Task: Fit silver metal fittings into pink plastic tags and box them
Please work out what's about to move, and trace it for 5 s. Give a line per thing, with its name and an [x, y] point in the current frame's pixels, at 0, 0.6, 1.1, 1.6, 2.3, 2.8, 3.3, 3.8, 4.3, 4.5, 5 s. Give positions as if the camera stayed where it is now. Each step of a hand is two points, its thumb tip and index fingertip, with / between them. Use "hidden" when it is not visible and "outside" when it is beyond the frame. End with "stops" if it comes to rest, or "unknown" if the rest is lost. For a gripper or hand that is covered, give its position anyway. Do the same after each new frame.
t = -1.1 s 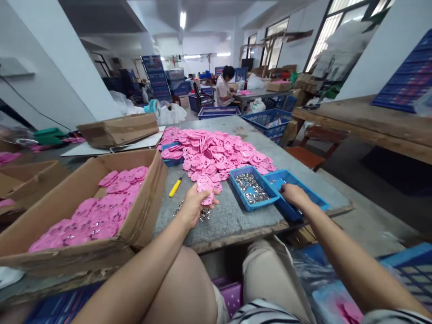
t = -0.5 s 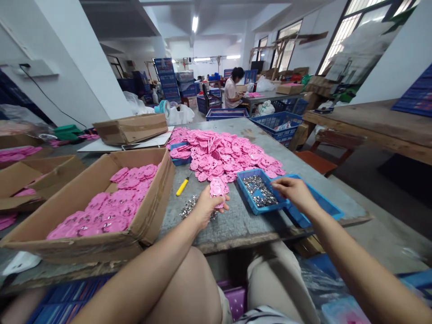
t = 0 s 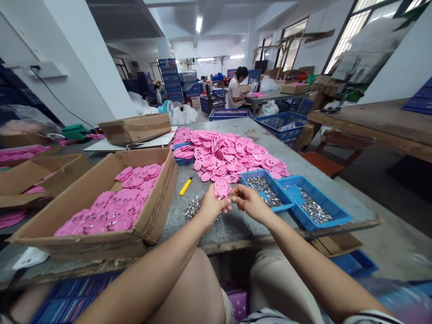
left hand: [232, 200]/[225, 188] [236, 202]/[227, 189] [228, 197]/[220, 187] [223, 187]/[225, 182] [224, 185]/[233, 181] [224, 188]/[232, 182] [226, 193]/[231, 182] stops
right hand: [231, 199]/[231, 197] [233, 201]/[229, 197] [223, 194]/[230, 199] [228, 189]/[231, 195] [229, 192]/[233, 198] [229, 194]/[231, 197] [229, 192]/[231, 195] stops

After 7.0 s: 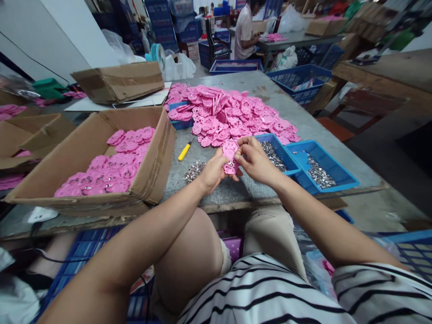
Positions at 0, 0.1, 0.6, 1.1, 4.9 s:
left hand: [232, 160]/[237, 146] [232, 159]/[237, 146] [237, 162]/[236, 148] [240, 160]/[235, 150] [113, 129]/[109, 131]
right hand: [235, 155]/[237, 159] [234, 156]/[236, 159] [235, 156]/[237, 160] [244, 149]/[245, 154] [211, 144]/[218, 147]

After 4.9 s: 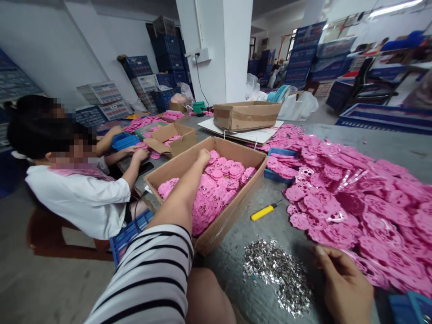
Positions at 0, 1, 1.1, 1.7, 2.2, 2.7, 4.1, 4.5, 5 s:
pink plastic tag: hidden hidden hidden hidden hidden hidden [266, 241] [278, 252] [277, 249]
left hand: [213, 151]/[210, 151] [216, 160]/[213, 159] [217, 159]/[214, 157] [294, 192]/[299, 187] [288, 192]/[289, 184] [291, 221]/[293, 225] [270, 252]/[274, 246] [279, 261]/[288, 252] [279, 260]/[285, 252]
right hand: [312, 244]/[318, 250] [311, 247]/[314, 252] [312, 247]/[313, 253] [321, 248]/[316, 251] [319, 243]/[318, 251] [322, 233]/[306, 238] [310, 268]/[315, 269] [320, 292]/[317, 290] [316, 281]/[312, 281]

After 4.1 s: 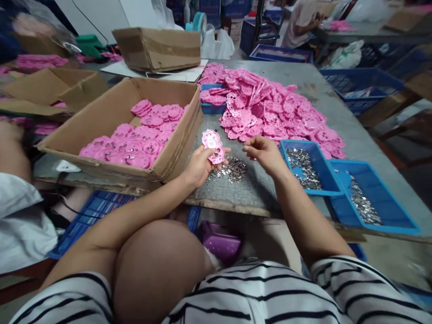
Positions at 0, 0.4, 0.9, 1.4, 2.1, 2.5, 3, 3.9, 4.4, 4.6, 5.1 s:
pink plastic tag: [213, 146] [223, 150] [222, 150] [228, 163] [221, 160] [223, 166] [220, 164] [224, 168] [224, 169] [224, 169] [222, 164]
left hand: [217, 151]/[220, 147] [224, 154]/[229, 147] [225, 155]/[227, 150] [241, 172]/[233, 165] [236, 170]/[226, 162] [233, 172]/[229, 169] [237, 173]/[225, 167] [231, 185]/[230, 159] [232, 185]/[230, 160] [232, 185]/[230, 161] [228, 177]/[230, 151]
right hand: [242, 150]/[245, 150] [250, 166]/[249, 167] [248, 163]/[246, 165] [236, 169]/[240, 171] [230, 168]/[234, 172] [234, 171]/[235, 177] [226, 171]/[235, 176] [231, 173]/[238, 181] [230, 170]/[235, 178] [231, 170]/[234, 177] [235, 168]/[237, 172]

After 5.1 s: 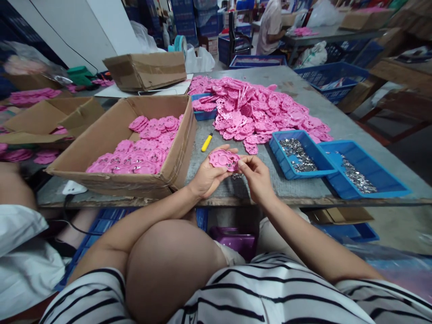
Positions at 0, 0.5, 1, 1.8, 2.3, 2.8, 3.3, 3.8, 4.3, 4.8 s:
pink plastic tag: [224, 160] [210, 154] [209, 155] [205, 153] [213, 159] [225, 170] [225, 171] [220, 169] [222, 169] [225, 169]
small silver metal fitting: hidden hidden hidden hidden hidden [246, 165] [237, 163] [230, 168] [234, 167] [230, 173]
left hand: [232, 170]/[229, 147] [218, 160]/[208, 136] [216, 160]/[208, 139] [212, 158]/[201, 137] [218, 164]/[214, 145] [237, 175]/[234, 164] [240, 177]/[236, 170] [233, 175]/[231, 165] [233, 161]/[232, 164] [222, 150]/[238, 158]
right hand: [236, 162]/[239, 165] [224, 181]/[221, 181] [226, 178]/[224, 180] [290, 161]/[290, 163] [294, 157]/[290, 157] [244, 168]/[248, 165] [236, 171]/[235, 164] [237, 174]/[230, 171] [231, 168]/[238, 173] [231, 170]/[233, 177]

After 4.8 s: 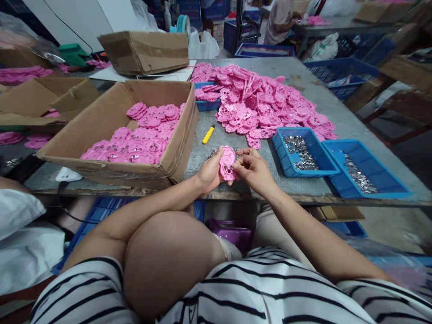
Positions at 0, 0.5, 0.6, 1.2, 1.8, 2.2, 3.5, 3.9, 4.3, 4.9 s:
pink plastic tag: [227, 163] [228, 162] [228, 163] [231, 163] [229, 163] [228, 163] [228, 163] [225, 162] [225, 162] [218, 157]
small silver metal fitting: hidden hidden hidden hidden hidden hidden [309, 140] [236, 166] [236, 166] [231, 163]
left hand: [225, 142]/[241, 151] [226, 142]/[243, 151] [226, 142]/[243, 151] [224, 148]/[241, 154] [236, 171]/[234, 158] [236, 172]/[234, 158] [236, 171]/[234, 159] [239, 167]/[232, 159] [239, 169]/[232, 159] [235, 164]/[224, 153]
right hand: [233, 164]/[235, 171] [233, 163]/[236, 172] [233, 164]/[235, 172] [242, 158]/[242, 158] [291, 157]/[290, 158] [289, 156]/[286, 156] [306, 139]/[310, 143] [233, 165]/[237, 168] [236, 166]/[237, 169] [227, 162]/[236, 166]

